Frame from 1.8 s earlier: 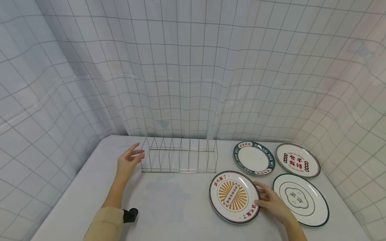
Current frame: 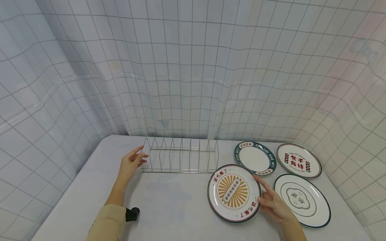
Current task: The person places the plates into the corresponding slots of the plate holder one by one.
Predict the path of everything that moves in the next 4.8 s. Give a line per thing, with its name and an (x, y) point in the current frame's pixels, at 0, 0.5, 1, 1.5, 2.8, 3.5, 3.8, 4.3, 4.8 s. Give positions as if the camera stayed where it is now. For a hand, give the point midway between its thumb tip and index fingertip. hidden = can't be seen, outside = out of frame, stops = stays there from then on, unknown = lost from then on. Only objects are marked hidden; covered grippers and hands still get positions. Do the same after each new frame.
white plate with orange sunburst: (235, 193) (222, 169) (194, 144) (171, 136) (158, 145) stops
right hand: (249, 186) (238, 165) (204, 140) (174, 130) (147, 139) (166, 132) (201, 134) (269, 156) (317, 186)

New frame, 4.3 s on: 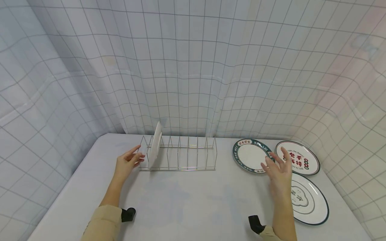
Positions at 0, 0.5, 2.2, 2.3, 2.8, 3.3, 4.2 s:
white plate with thin blue rim and cloud outline: (302, 198) (302, 198) (299, 197) (299, 197) (305, 179) (259, 150) (185, 135)
right hand: (269, 154) (315, 184) (314, 205) (316, 205) (323, 190) (274, 157) (191, 133)

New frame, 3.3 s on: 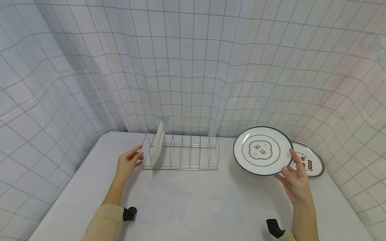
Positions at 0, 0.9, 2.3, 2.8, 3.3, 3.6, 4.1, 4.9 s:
white plate with thin blue rim and cloud outline: (263, 151) (188, 134) (170, 140) (169, 144) stops
right hand: (278, 158) (194, 133) (157, 143) (182, 134) (256, 136) (283, 152) (280, 167) (265, 167)

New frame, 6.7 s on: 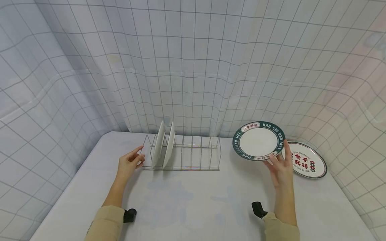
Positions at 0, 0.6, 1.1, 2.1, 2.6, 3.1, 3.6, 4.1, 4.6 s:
plate with wide green lettered rim: (259, 141) (216, 133) (192, 137) (179, 144) stops
right hand: (270, 148) (227, 136) (197, 136) (170, 143) (180, 142) (252, 141) (309, 167) (319, 175) (309, 172)

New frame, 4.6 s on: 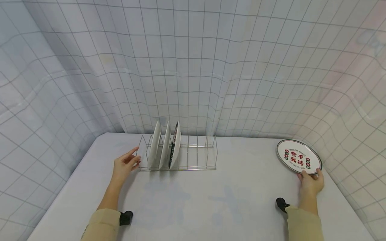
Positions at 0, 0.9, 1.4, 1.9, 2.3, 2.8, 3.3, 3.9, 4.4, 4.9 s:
white plate with red characters: (299, 157) (298, 160) (292, 153) (268, 137) (236, 132) (202, 134) (191, 135) (186, 137) (185, 142) (185, 145)
right hand: (305, 170) (304, 169) (301, 160) (279, 143) (247, 136) (209, 136) (191, 136) (183, 138) (177, 142) (176, 148)

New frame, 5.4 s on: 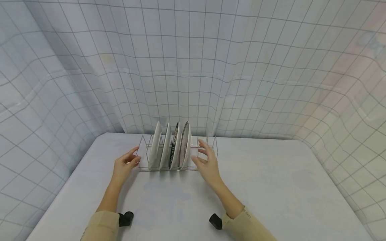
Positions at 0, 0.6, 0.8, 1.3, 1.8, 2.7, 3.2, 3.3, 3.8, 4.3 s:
white plate with orange sunburst: (155, 145) (155, 145) (156, 145) (161, 151) (168, 158) (168, 158) (168, 158) (168, 158) (168, 158) (172, 161)
white plate with thin blue rim and cloud outline: (165, 145) (165, 145) (166, 145) (172, 149) (180, 153) (180, 153) (180, 153) (180, 153) (180, 153) (186, 153)
plate with wide green lettered rim: (175, 145) (175, 145) (176, 145) (182, 147) (191, 149) (191, 147) (191, 147) (191, 147) (192, 149) (195, 148)
white plate with red characters: (185, 145) (185, 145) (186, 144) (193, 144) (201, 144) stops
metal wire plate rack: (178, 155) (178, 155) (179, 154) (184, 158) (188, 164) stops
left hand: (133, 152) (132, 147) (133, 149) (140, 158) (150, 171) (141, 154) (147, 154) (147, 154) (148, 156) (151, 162)
right hand: (190, 148) (208, 153) (208, 151) (213, 145) (216, 140) (185, 156) (160, 172) (157, 173) (154, 172) (162, 176)

